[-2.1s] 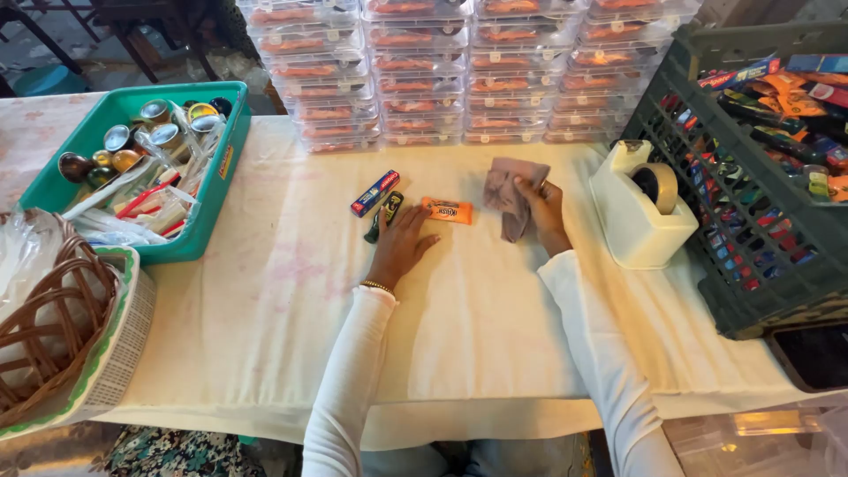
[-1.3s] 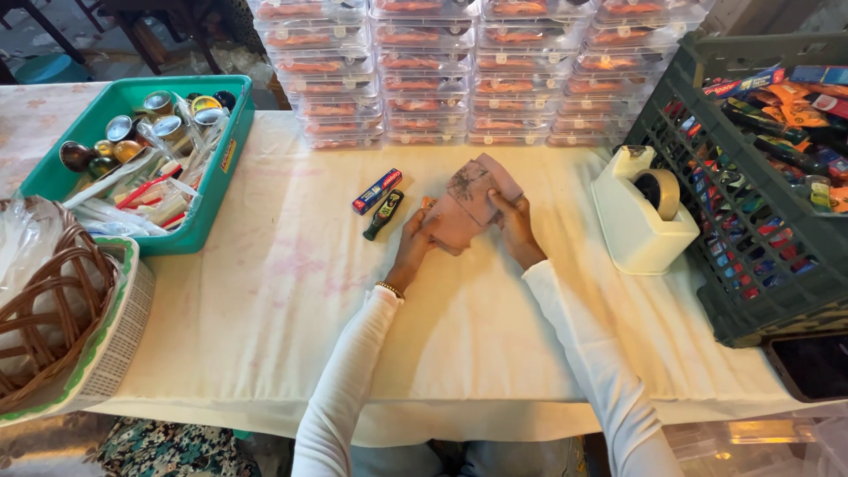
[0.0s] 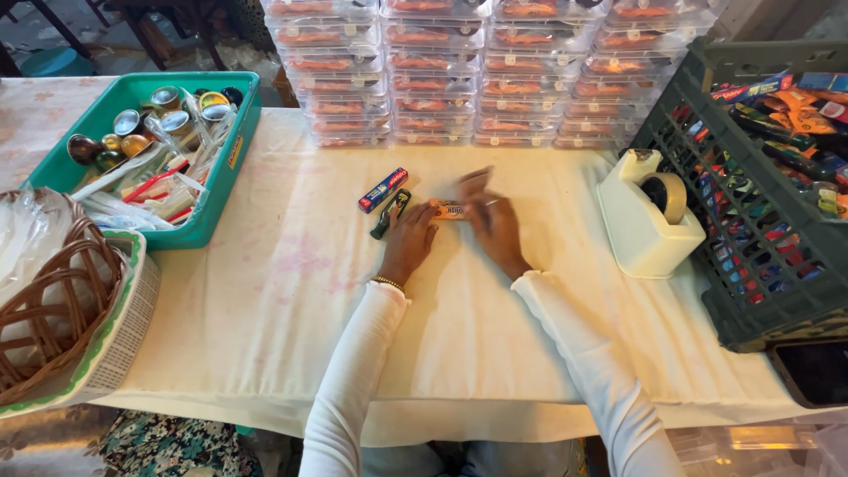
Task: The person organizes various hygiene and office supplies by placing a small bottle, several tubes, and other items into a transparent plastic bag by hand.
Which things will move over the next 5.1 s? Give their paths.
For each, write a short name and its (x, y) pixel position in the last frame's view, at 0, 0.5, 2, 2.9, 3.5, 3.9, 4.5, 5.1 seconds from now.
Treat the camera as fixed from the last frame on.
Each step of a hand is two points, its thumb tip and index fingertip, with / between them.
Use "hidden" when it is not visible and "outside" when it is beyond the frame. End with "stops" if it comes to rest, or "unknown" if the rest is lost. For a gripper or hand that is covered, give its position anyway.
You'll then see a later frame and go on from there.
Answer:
small orange soap packet: (449, 209) (444, 215) (437, 206) (448, 211) (447, 209) (445, 207) (449, 234) (445, 224)
pinkish-brown wiping cloth: (474, 188) (456, 202) (438, 215) (448, 215) (445, 216) (441, 218) (453, 211) (452, 209)
left hand: (435, 227)/(435, 208) (431, 225)/(433, 212) (414, 202)/(438, 204) (417, 201)/(445, 201) (410, 203)/(441, 201) (411, 200)/(442, 199) (422, 202)/(452, 212) (434, 215)/(451, 212)
right hand: (467, 207)/(473, 200) (452, 225)/(450, 206) (439, 230)/(426, 202) (453, 220)/(439, 197) (448, 219)/(441, 195) (434, 235)/(431, 201) (456, 211)/(455, 186) (452, 214)/(449, 189)

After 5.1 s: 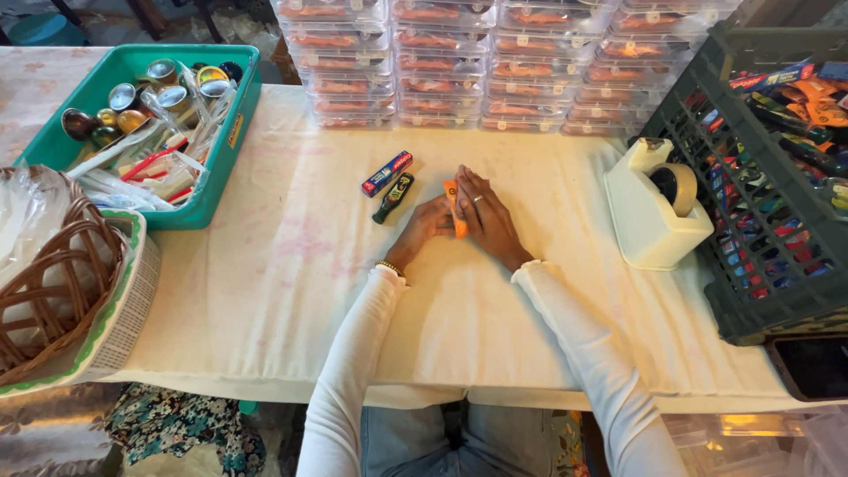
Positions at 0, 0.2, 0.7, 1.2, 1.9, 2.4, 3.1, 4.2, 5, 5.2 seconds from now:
small orange soap packet: (454, 208) (432, 189) (442, 201) (429, 189) (426, 186) (442, 194) (437, 189) (442, 183) (448, 216) (444, 194)
pinkish-brown wiping cloth: (464, 193) (455, 189) (458, 193) (449, 200) (455, 199) (467, 209) (459, 192) (443, 198) (455, 200) (447, 200)
left hand: (444, 199)/(460, 196) (420, 182)/(439, 177) (441, 201)/(448, 193) (421, 190)/(423, 179) (421, 185)/(425, 187) (446, 208)/(444, 194) (429, 190)/(442, 187) (402, 183)/(445, 180) (418, 187)/(456, 197) (402, 186)/(449, 192)
right hand: (464, 199)/(461, 172) (455, 212)/(445, 184) (460, 205)/(464, 176) (451, 216)/(446, 179) (450, 213)/(456, 177) (471, 199)/(475, 197) (463, 204)/(463, 175) (450, 223)/(432, 204) (461, 208)/(454, 179) (444, 228)/(435, 196)

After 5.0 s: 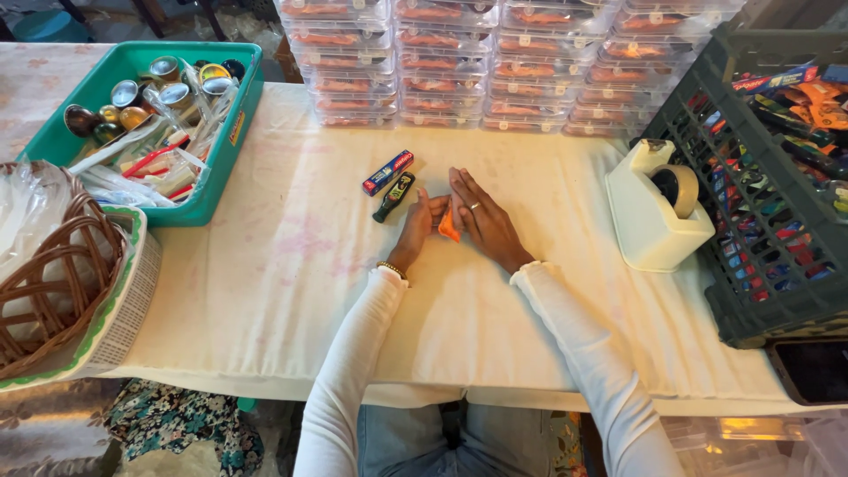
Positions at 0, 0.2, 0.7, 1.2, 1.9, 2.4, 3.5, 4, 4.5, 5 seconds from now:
small orange soap packet: (449, 216) (445, 194) (450, 215) (456, 237) (447, 193) (452, 199) stops
pinkish-brown wiping cloth: (456, 200) (448, 201) (451, 210) (466, 212) (458, 216) (463, 215) (480, 207) (470, 191) (465, 187) (458, 194)
left hand: (419, 187)/(456, 197) (402, 186)/(450, 192) (438, 197)/(456, 213) (468, 223)/(470, 229) (443, 204)/(441, 191) (453, 213)/(455, 200) (446, 210)/(445, 188) (440, 199)/(453, 189) (439, 191)/(459, 189) (437, 192)/(450, 194)
right hand: (462, 208)/(454, 179) (444, 228)/(436, 196) (445, 222)/(447, 183) (470, 196)/(466, 216) (459, 210)/(459, 190) (464, 203)/(467, 192) (480, 185)/(476, 199) (471, 197)/(469, 168) (471, 195)/(469, 168) (455, 213)/(450, 193)

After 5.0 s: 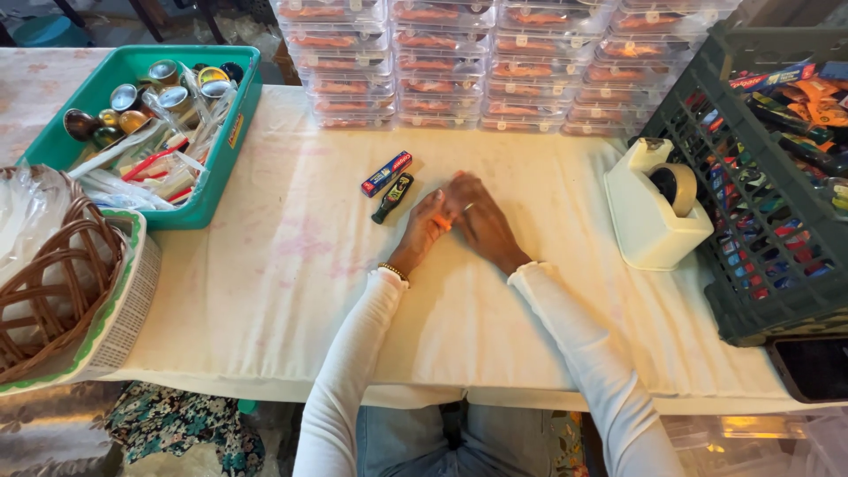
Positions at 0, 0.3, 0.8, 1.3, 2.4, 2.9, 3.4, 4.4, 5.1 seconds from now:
pinkish-brown wiping cloth: (458, 196) (481, 187) (453, 203) (452, 208) (472, 201) (473, 200) (449, 214) (482, 197) (473, 203)
left hand: (437, 194)/(451, 195) (440, 195)/(450, 184) (424, 187)/(453, 187) (428, 190)/(457, 189) (456, 213)/(461, 194) (448, 203)/(456, 196) (443, 204)/(451, 191) (450, 207)/(460, 197) (465, 225)/(468, 204)
right hand: (456, 215)/(451, 195) (484, 193)/(488, 178) (451, 212)/(455, 198) (452, 220)/(457, 218) (474, 195)/(471, 179) (477, 194)/(478, 181) (449, 223)/(445, 205) (483, 191)/(487, 182) (482, 191)/(467, 196)

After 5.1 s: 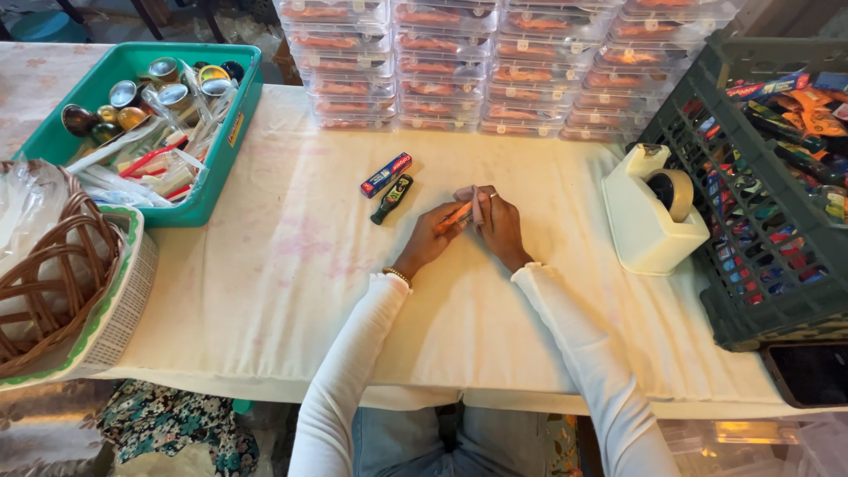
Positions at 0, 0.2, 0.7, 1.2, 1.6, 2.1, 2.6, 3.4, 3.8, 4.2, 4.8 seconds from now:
small orange soap packet: (456, 217) (450, 215) (461, 235) (444, 204) (453, 211) (451, 198) (438, 197) (457, 188) (447, 191) (449, 195) (452, 207)
pinkish-brown wiping cloth: (472, 203) (464, 200) (470, 212) (457, 204) (464, 204) (463, 210) (467, 198) (445, 208) (451, 199) (478, 188) (476, 194)
left hand: (463, 224)/(466, 203) (453, 217)/(451, 194) (470, 225)/(467, 210) (442, 204)/(436, 191) (448, 217)/(448, 201) (451, 220)/(448, 202) (441, 203)/(436, 186) (427, 198)/(439, 211) (427, 194)/(443, 188) (438, 196)/(447, 184) (454, 211)/(457, 196)
right hand: (480, 191)/(465, 195) (465, 202)/(470, 187) (475, 195)/(482, 201) (451, 217)/(464, 204) (469, 203)/(472, 195) (469, 205)/(470, 194) (473, 200)/(473, 195) (445, 221)/(435, 189) (459, 211)/(447, 188) (488, 185)/(485, 173) (484, 193)/(478, 170)

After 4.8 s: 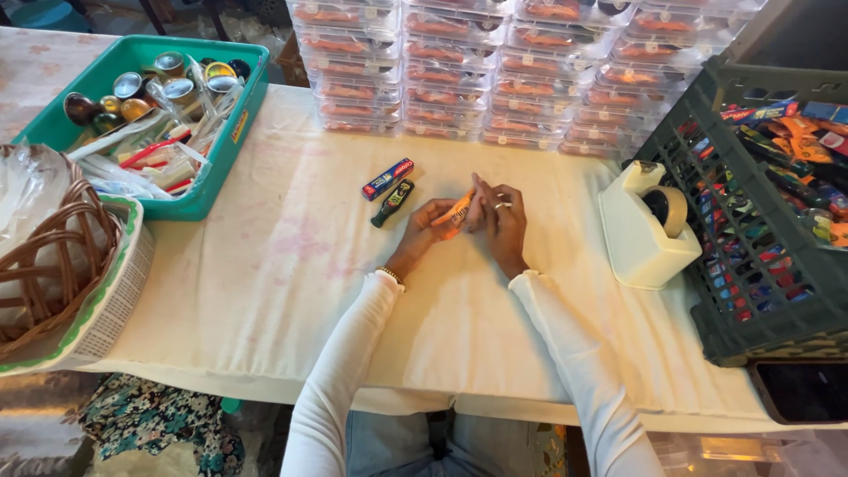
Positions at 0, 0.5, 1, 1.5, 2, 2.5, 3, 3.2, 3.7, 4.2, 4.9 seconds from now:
small orange soap packet: (453, 215) (452, 221) (454, 219) (443, 205) (444, 201) (448, 209) (455, 223) (453, 216) (418, 216) (444, 193) (444, 193)
pinkish-brown wiping cloth: (478, 203) (466, 208) (466, 215) (460, 208) (485, 197) (451, 214) (461, 221) (459, 222) (478, 206) (477, 204) (494, 268)
left hand: (455, 218)/(459, 204) (458, 228)/(460, 204) (449, 226)/(451, 206) (413, 194)/(422, 187) (427, 208)/(424, 191) (437, 216)/(444, 196) (443, 206)/(446, 191) (435, 198)/(436, 189) (398, 185)/(384, 165) (227, 130)/(217, 106) (176, 174)/(145, 149)
right hand: (486, 202)/(481, 180) (475, 204)/(470, 189) (477, 205)/(473, 195) (463, 215)/(466, 195) (494, 199)/(502, 175) (448, 223)/(442, 194) (466, 213)/(462, 226) (467, 210)/(462, 231) (491, 196)/(484, 211) (492, 190)/(484, 210) (503, 255)/(500, 271)

